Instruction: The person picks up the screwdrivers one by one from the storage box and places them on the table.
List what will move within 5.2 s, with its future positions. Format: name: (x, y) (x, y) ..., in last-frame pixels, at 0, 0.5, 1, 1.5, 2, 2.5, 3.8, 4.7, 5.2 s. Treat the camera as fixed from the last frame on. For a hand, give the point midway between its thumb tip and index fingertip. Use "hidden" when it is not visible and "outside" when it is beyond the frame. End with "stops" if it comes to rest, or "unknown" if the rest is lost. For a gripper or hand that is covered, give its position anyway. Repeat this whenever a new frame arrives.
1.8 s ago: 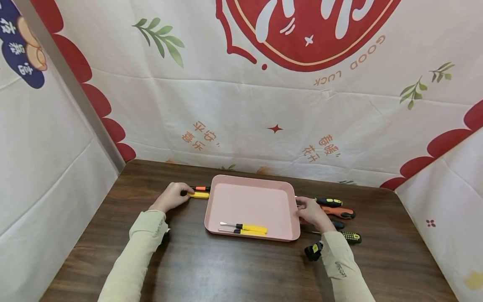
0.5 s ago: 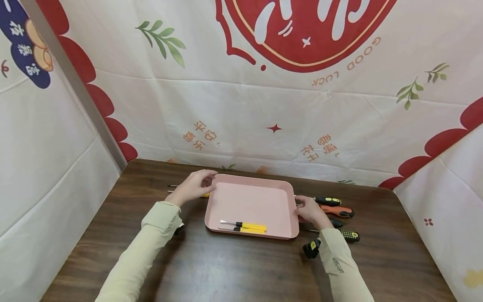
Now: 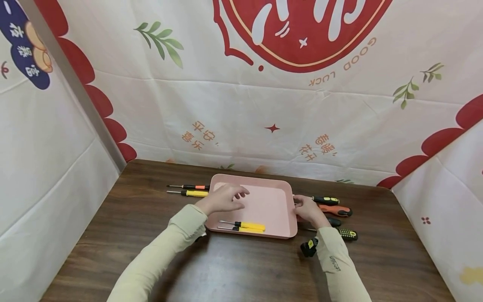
yellow-handled flathead screwdriver: (247, 226) (247, 226) (248, 226) (248, 225) (248, 225) (247, 220) (220, 192) (192, 194) (188, 198)
left hand: (254, 200) (260, 216) (258, 223) (256, 225) (257, 226) (254, 221) (226, 192) (199, 195) (195, 199)

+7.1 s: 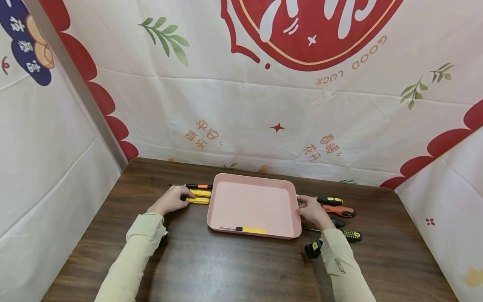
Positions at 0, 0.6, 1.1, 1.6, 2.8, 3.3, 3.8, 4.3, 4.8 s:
left hand: (200, 201) (200, 200) (199, 200) (200, 200) (245, 198) (258, 219) (257, 227) stops

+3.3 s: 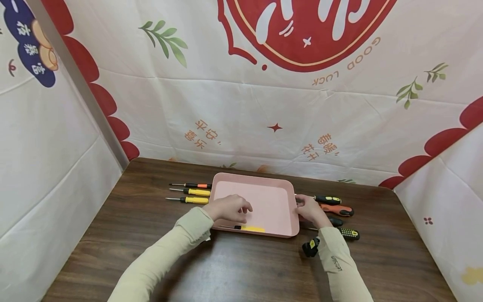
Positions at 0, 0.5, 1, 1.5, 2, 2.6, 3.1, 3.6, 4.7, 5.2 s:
yellow-handled screwdriver: (247, 228) (247, 228) (248, 228) (247, 227) (248, 226) (244, 216) (231, 206) (209, 200) (188, 207) (188, 209)
left hand: (256, 217) (256, 226) (253, 227) (253, 226) (253, 225) (249, 216) (236, 206) (215, 201) (194, 206) (194, 210)

